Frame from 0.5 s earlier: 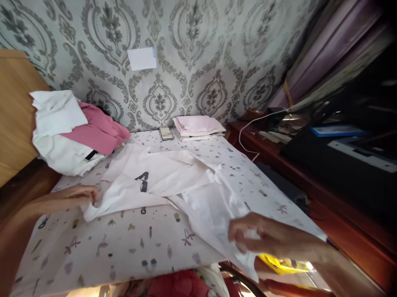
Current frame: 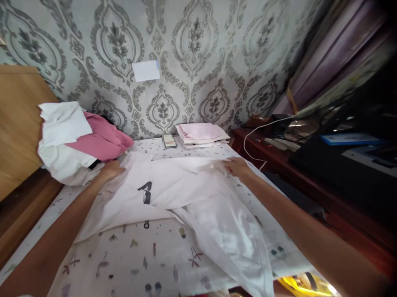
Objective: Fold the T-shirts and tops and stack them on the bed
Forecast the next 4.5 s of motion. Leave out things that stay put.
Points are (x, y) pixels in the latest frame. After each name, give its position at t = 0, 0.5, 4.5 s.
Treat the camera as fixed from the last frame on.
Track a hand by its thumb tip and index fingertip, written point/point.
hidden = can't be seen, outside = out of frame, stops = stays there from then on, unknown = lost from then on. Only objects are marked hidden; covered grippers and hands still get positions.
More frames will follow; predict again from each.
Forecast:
white FILA T-shirt: (177, 196) (177, 175) (176, 198)
left hand: (125, 168)/(121, 168) (125, 152)/(123, 149) unknown
right hand: (221, 160)/(224, 161) (210, 139)/(211, 136) (281, 211)/(279, 207)

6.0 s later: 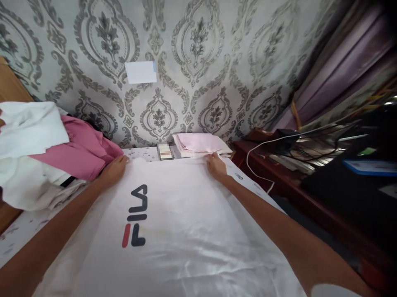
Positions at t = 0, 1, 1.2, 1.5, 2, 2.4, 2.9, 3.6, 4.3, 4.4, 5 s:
white FILA T-shirt: (177, 219) (175, 244) (172, 244) (175, 244) (174, 238) (169, 243) (168, 231) (173, 239) (169, 247) (166, 248) (171, 249)
left hand: (123, 166)/(129, 160) (97, 214)/(107, 210) (98, 214)/(112, 208) (106, 222)/(110, 215) (99, 182)/(96, 186) (93, 186)/(90, 190) (112, 193)/(116, 183) (111, 193)/(112, 181) (106, 226)/(111, 197) (99, 244)/(109, 210) (113, 215)/(122, 201)
right hand: (208, 161)/(205, 157) (228, 189)/(223, 187) (228, 189)/(221, 186) (227, 189)/(222, 187) (227, 189)/(221, 188) (227, 190)/(221, 187) (241, 191)/(231, 186) (217, 179)/(220, 172) (128, 222)/(125, 214) (131, 222)/(126, 216) (130, 219)/(126, 215)

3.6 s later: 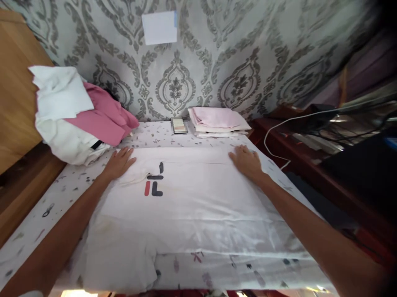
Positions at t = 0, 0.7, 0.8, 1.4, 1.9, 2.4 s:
left hand: (133, 158)/(132, 150) (132, 182)/(133, 162) (128, 193)/(132, 171) (138, 174)/(143, 164) (136, 185)/(144, 177) (145, 195)/(151, 173)
right hand: (231, 153)/(235, 147) (149, 180)/(145, 175) (152, 180)/(146, 176) (151, 178)/(147, 175) (161, 174)/(156, 179) (148, 183)/(148, 167)

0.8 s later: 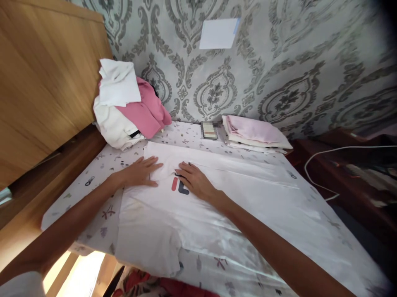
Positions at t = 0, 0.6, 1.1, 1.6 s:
left hand: (157, 183)/(162, 164) (170, 168)/(173, 160) (168, 178)/(174, 172) (173, 189)/(180, 171)
right hand: (181, 177)/(175, 172) (180, 175)/(177, 172) (191, 173)/(184, 177) (176, 179)/(177, 163)

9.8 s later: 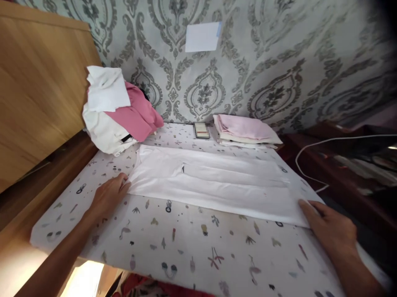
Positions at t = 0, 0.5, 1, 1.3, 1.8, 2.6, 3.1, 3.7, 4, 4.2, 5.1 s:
white FILA T-shirt: (208, 180) (209, 181) (209, 180) (209, 181) (205, 179) (214, 186) (216, 187) (195, 181) (191, 179) (189, 177) (179, 178)
left hand: (129, 182)/(128, 182) (128, 184)/(124, 184) (132, 179)/(130, 170) (166, 176)/(168, 162) (157, 175)/(162, 164) (274, 182)/(269, 175) (277, 166)/(282, 171) (215, 152)/(217, 155) (207, 150)/(210, 154) (198, 150)/(200, 154) (222, 171)/(227, 166)

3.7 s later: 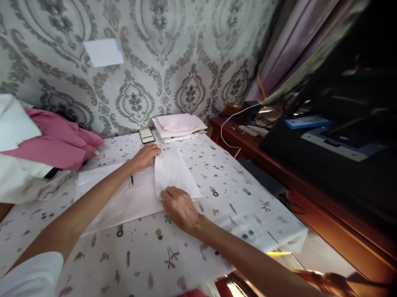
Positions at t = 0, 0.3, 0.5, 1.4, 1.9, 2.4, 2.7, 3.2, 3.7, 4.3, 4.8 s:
white FILA T-shirt: (141, 190) (138, 189) (135, 189) (128, 193) (130, 191) (132, 192) (130, 190) (131, 191) (132, 191) (158, 183) (125, 192)
left hand: (156, 154)/(159, 157) (148, 155)/(153, 157) (140, 158)/(144, 161) (166, 169)/(169, 162) (163, 152)/(164, 153) (166, 151)/(167, 152) (174, 163)/(177, 155) (151, 157)/(153, 151) (162, 157)/(166, 154) (177, 140)/(182, 135) (111, 163)/(113, 157)
right hand: (168, 197)/(165, 201) (164, 199)/(161, 205) (157, 204)/(153, 210) (157, 197)/(156, 184) (188, 202)/(183, 193) (194, 199)/(188, 199) (174, 209)/(169, 192) (178, 201)/(179, 190) (179, 193)/(187, 197) (205, 181)/(215, 184) (101, 223)/(96, 227)

